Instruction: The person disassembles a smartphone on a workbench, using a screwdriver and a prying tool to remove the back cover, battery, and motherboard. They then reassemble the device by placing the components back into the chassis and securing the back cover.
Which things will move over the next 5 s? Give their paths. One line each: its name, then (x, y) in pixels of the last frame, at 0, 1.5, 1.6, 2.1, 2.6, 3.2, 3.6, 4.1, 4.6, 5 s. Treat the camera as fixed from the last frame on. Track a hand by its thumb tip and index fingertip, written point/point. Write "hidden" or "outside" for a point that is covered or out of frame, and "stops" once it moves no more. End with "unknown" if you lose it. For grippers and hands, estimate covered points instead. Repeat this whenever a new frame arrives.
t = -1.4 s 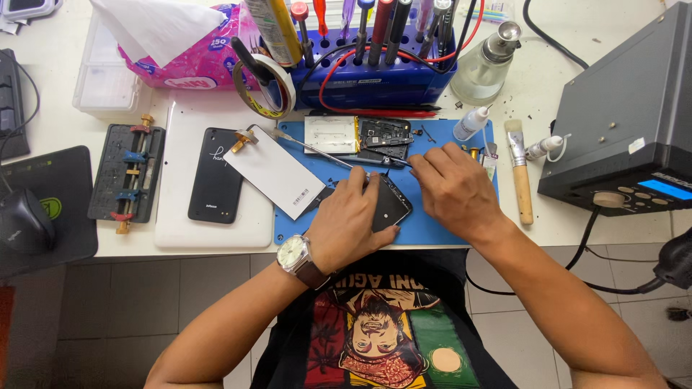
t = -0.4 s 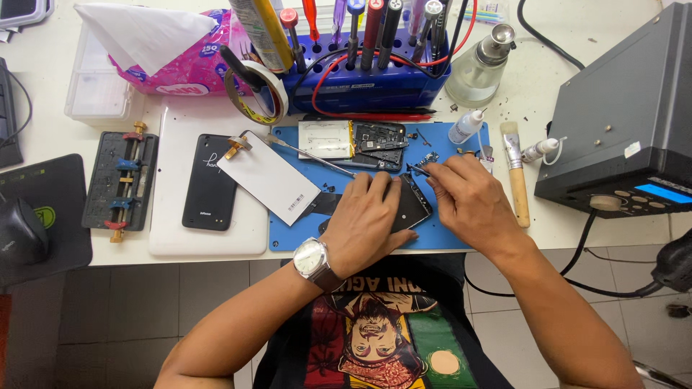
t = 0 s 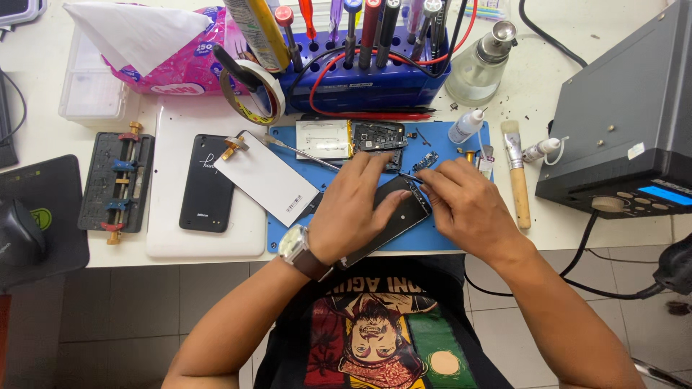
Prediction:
black phone chassis frame: (386, 219) (372, 223) stops
black-handled metal tweezers: (419, 182) (420, 173) (426, 178) (407, 178) (381, 171) (353, 172) (343, 170) (336, 175) (350, 160) (425, 168)
left hand: (406, 193)/(392, 156) (365, 186)/(363, 176) (363, 183)/(361, 181) (319, 179)/(318, 178) (323, 174)/(327, 174) (320, 166)/(334, 160) (299, 162)/(311, 156) (303, 173)/(301, 173) (312, 170)/(309, 170) (346, 182)/(340, 179)
right hand: (422, 183)/(417, 178) (425, 177)/(421, 170) (427, 180)/(425, 174) (413, 182)/(407, 174) (371, 175)/(368, 164) (330, 177)/(330, 172) (332, 175)/(330, 172) (338, 181)/(328, 177) (336, 170)/(335, 162) (408, 163)/(406, 145)

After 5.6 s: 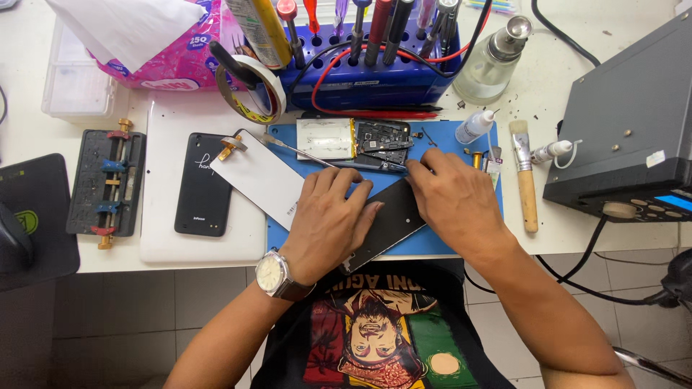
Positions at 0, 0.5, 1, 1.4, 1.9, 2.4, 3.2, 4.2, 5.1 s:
black-handled metal tweezers: (409, 169) (399, 168) (354, 182) (354, 182) (443, 190) (436, 192) (435, 187) (432, 183) (392, 196)
left hand: (378, 204)/(369, 185) (369, 201)/(361, 182) (306, 193)/(309, 165) (317, 191)/(316, 163) (407, 238)/(404, 207) (412, 239)/(408, 207) (411, 235)/(409, 206) (412, 235)/(410, 207) (362, 185)/(367, 188)
right hand: (414, 173)/(413, 169) (411, 173)/(408, 171) (368, 183)/(365, 184) (367, 180)/(366, 177) (444, 196)/(444, 187) (437, 197)/(437, 190) (433, 191)/(433, 184) (438, 189)/(435, 184) (393, 200)/(387, 192)

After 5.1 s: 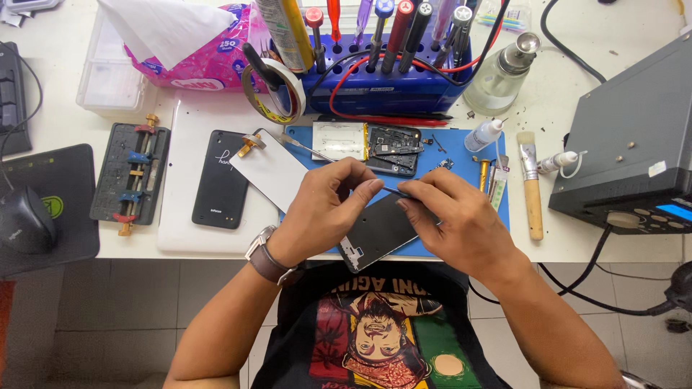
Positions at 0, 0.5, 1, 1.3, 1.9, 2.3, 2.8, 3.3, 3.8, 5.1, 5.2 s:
black-handled metal tweezers: (403, 193) (424, 193) (437, 197) (450, 193) (476, 213) (461, 219) (461, 217) (458, 212) (456, 209) stops
left hand: (375, 181)/(379, 185) (346, 171)/(337, 179) (341, 173)/(349, 155) (353, 169)/(357, 149) (421, 235)/(422, 199) (420, 231)/(416, 202) (420, 230)/(416, 202) (416, 231)/(417, 185) (413, 233)/(413, 183) (414, 233)/(406, 181) (413, 232)/(406, 180)
right hand: (404, 197)/(399, 189) (417, 194)/(414, 185) (426, 196)/(425, 188) (439, 191)/(440, 182) (469, 212)/(470, 206) (455, 221)/(458, 215) (457, 220)/(460, 215) (464, 212)/(463, 212) (456, 206)/(462, 211) stops

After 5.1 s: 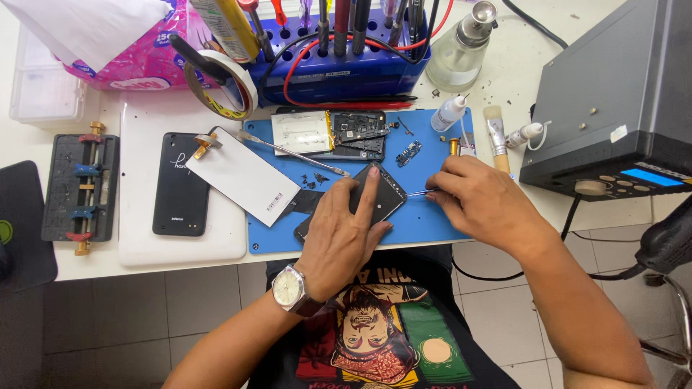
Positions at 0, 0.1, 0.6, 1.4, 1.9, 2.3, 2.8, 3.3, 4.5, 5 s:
black phone chassis frame: (355, 209) (354, 208) (354, 209) (355, 210) (348, 220) (348, 220) (343, 222) (370, 216) (388, 208) (391, 208)
black-handled metal tweezers: (428, 192) (428, 192) (427, 192) (427, 188) (387, 187) (379, 177) (376, 193) (374, 208) (378, 204) (388, 189)
left hand: (387, 223)/(374, 170) (387, 222)/(373, 169) (387, 223)/(374, 170) (395, 223)/(372, 170) (358, 199)/(362, 200) (305, 168)/(297, 172) (284, 153)/(272, 123) (283, 158)/(280, 159) (340, 235)/(340, 213) (336, 226)/(342, 228)
right hand: (432, 191)/(434, 192) (431, 191)/(433, 193) (428, 189)/(431, 194) (422, 191)/(417, 188) (386, 192)/(385, 186) (376, 180)/(376, 176) (363, 241)/(338, 197) (376, 246)/(364, 202) (380, 210)/(374, 197) (382, 195)/(377, 184)

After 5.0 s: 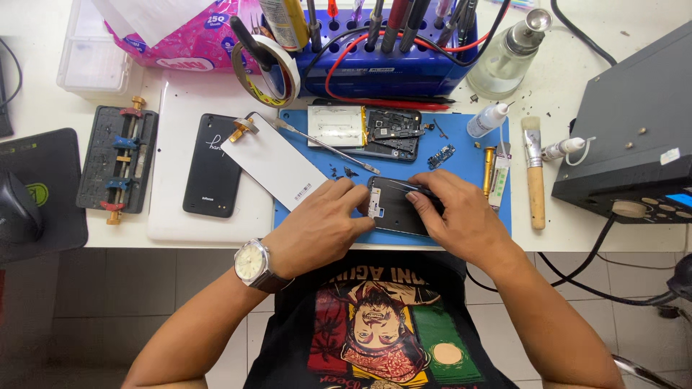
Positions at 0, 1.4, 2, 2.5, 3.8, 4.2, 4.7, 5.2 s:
left hand: (361, 220)/(367, 222) (369, 209)/(367, 213) (360, 188)/(351, 189) (337, 163)/(323, 167) (321, 198)/(320, 193) (322, 193)/(322, 193) (324, 186)/(315, 190) (324, 186)/(315, 189)

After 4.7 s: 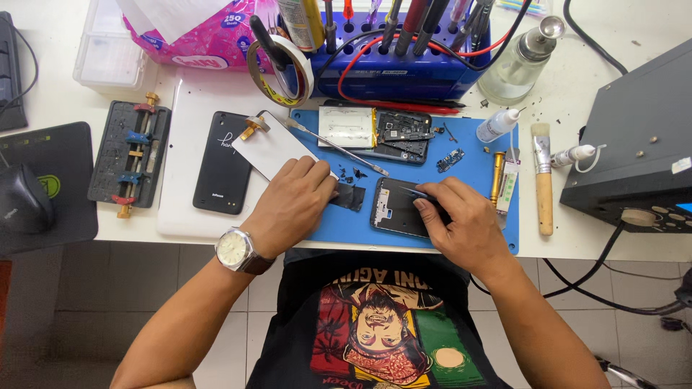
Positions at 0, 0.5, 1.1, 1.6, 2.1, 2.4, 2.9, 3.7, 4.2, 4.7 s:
left hand: (333, 186)/(323, 191) (332, 186)/(323, 189) (332, 180)/(324, 186) (344, 162)/(336, 170) (361, 168)/(347, 166) (355, 156)/(355, 149) (360, 158)/(365, 147) (338, 221)/(336, 161) (305, 212)/(320, 167) (309, 148)/(306, 143)

